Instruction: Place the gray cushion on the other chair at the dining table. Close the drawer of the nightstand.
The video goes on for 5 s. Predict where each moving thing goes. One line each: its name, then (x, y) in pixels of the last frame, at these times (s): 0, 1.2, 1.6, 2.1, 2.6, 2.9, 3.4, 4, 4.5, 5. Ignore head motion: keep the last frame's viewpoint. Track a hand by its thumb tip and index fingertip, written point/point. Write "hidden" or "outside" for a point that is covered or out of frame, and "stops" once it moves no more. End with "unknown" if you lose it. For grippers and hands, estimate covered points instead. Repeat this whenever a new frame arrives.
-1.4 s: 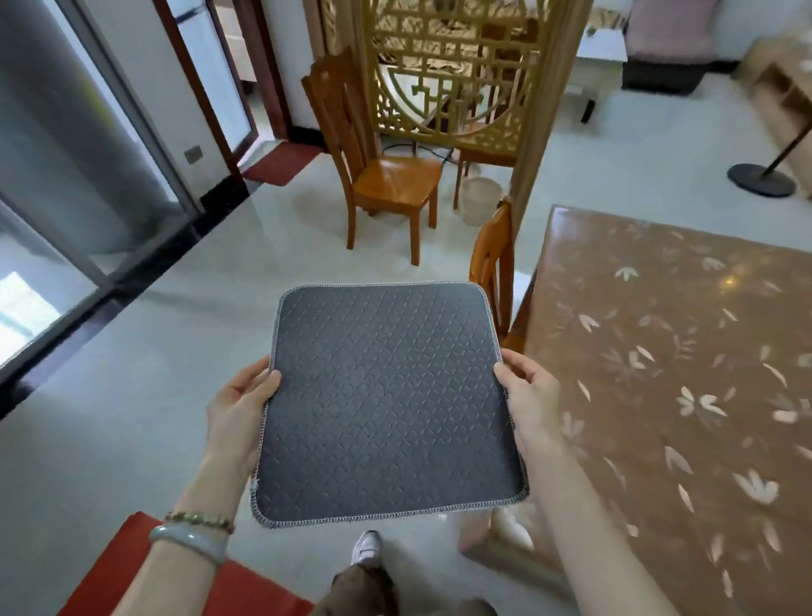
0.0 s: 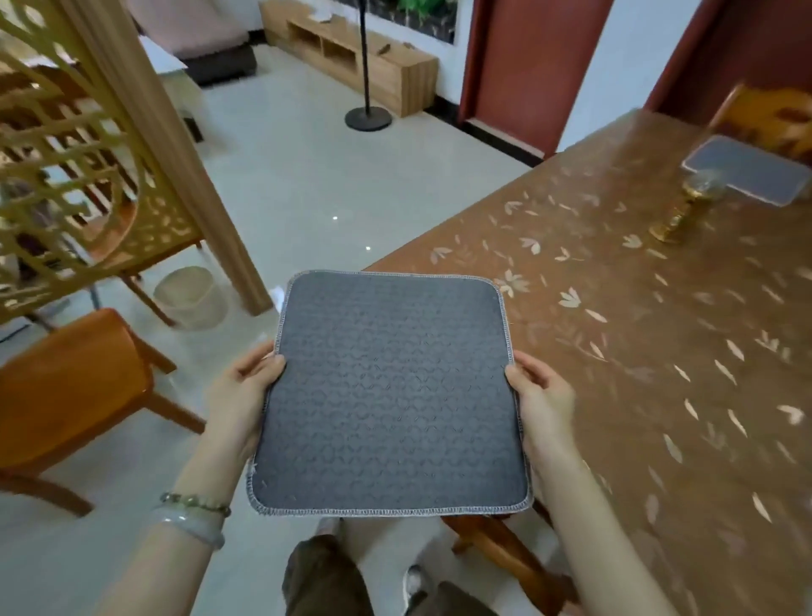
gray square cushion: (392, 391) (525, 371) (518, 383) (518, 387) (528, 380) stops
left hand: (284, 360)/(280, 338) (490, 301)/(494, 291) (486, 318)/(490, 312) (501, 313)/(505, 292) (546, 333)/(553, 315) (530, 320)/(527, 295) (475, 361)/(471, 331) (483, 402)/(480, 376) (487, 344)/(489, 327) (484, 417)/(547, 320)
right hand: (505, 368)/(508, 351) (616, 405)/(623, 399) (596, 415)/(604, 413) (589, 382)/(609, 374) (553, 336)/(572, 325) (589, 368)/(622, 370) (540, 426)/(576, 432) (489, 408)/(524, 408) (510, 368)/(537, 371) (550, 487)/(710, 496)

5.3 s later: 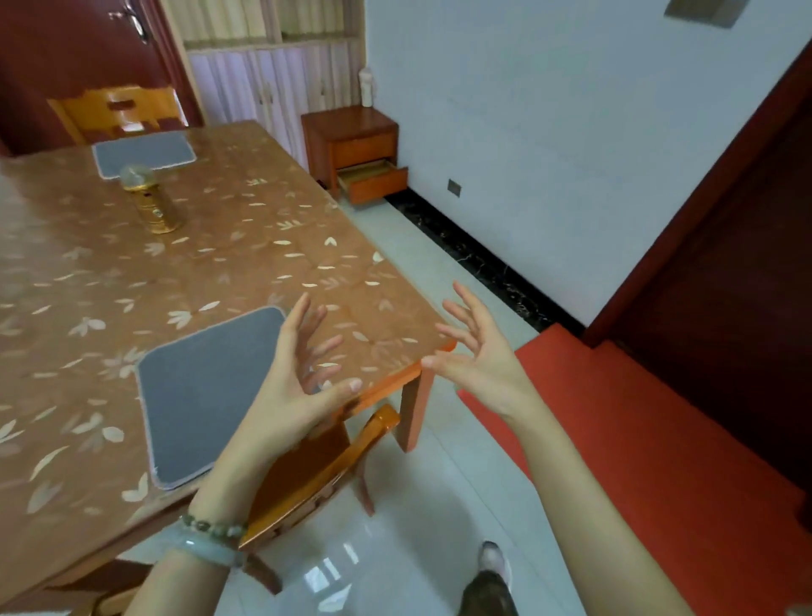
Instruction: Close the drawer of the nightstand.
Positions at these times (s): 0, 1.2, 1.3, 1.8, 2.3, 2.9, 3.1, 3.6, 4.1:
left hand: (365, 385)/(313, 290) (539, 201)/(496, 170) (531, 183)/(489, 156) (510, 134)/(480, 111) (504, 103)/(478, 86) (449, 80)/(428, 65) (433, 73)/(414, 58) (409, 64)/(390, 56) (394, 59)/(378, 46)
right hand: (421, 361)/(453, 281) (551, 197)/(555, 158) (543, 180)/(548, 141) (523, 133)/(526, 102) (515, 99)/(516, 72) (464, 79)/(462, 62) (449, 71)/(447, 55) (422, 64)/(419, 51) (407, 59)/(405, 45)

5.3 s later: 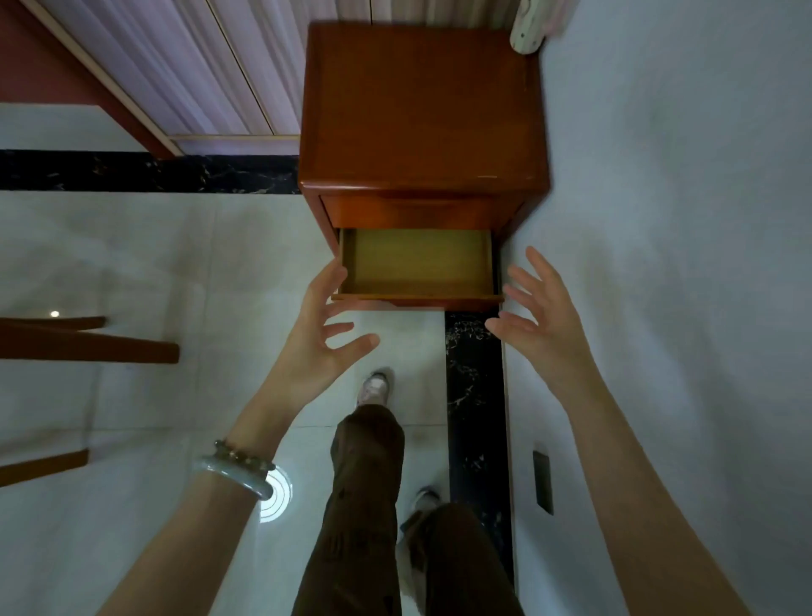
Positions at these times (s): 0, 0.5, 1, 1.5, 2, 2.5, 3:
wooden nightstand drawer: (416, 271) (416, 271) (416, 271) (417, 272) (415, 252) (411, 242) (408, 241)
left hand: (379, 337)/(344, 261) (379, 310)/(360, 263) (383, 320)/(374, 282) (386, 327)/(379, 299) (387, 282)/(382, 253) (390, 262)/(380, 233) (382, 265)/(374, 229)
right hand: (486, 321)/(523, 250) (449, 308)/(476, 263) (436, 313)/(454, 280) (418, 327)/(427, 301) (422, 283)/(425, 256) (415, 258)/(425, 233) (425, 262)/(419, 228)

